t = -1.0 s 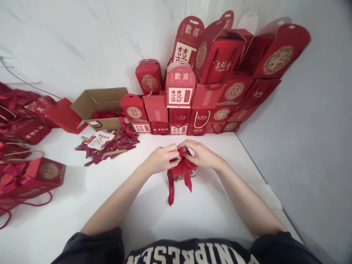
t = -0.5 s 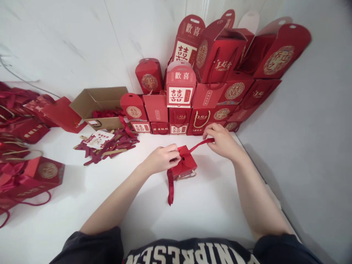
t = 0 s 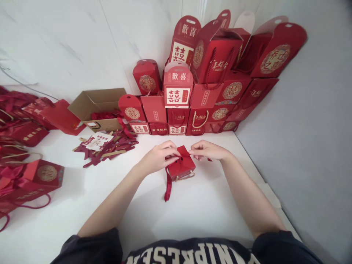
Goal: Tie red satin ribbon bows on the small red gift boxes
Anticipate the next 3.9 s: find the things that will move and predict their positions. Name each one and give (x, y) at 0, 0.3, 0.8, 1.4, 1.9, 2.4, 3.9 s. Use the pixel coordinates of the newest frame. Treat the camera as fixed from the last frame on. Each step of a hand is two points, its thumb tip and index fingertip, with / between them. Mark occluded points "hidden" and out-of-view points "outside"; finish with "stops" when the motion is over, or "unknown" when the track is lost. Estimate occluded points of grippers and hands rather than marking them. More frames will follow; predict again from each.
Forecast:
left hand: (177, 158)/(180, 158) (174, 158)/(175, 153) (171, 165)/(165, 163) (167, 165)/(160, 169) (158, 168)/(157, 171) (174, 154)/(176, 157) (170, 161)/(168, 159)
right hand: (189, 153)/(196, 159) (194, 155)/(202, 161) (190, 153)/(196, 161) (190, 157)/(196, 159) (191, 159)/(197, 161) (189, 159)/(195, 161) (197, 160)/(195, 161)

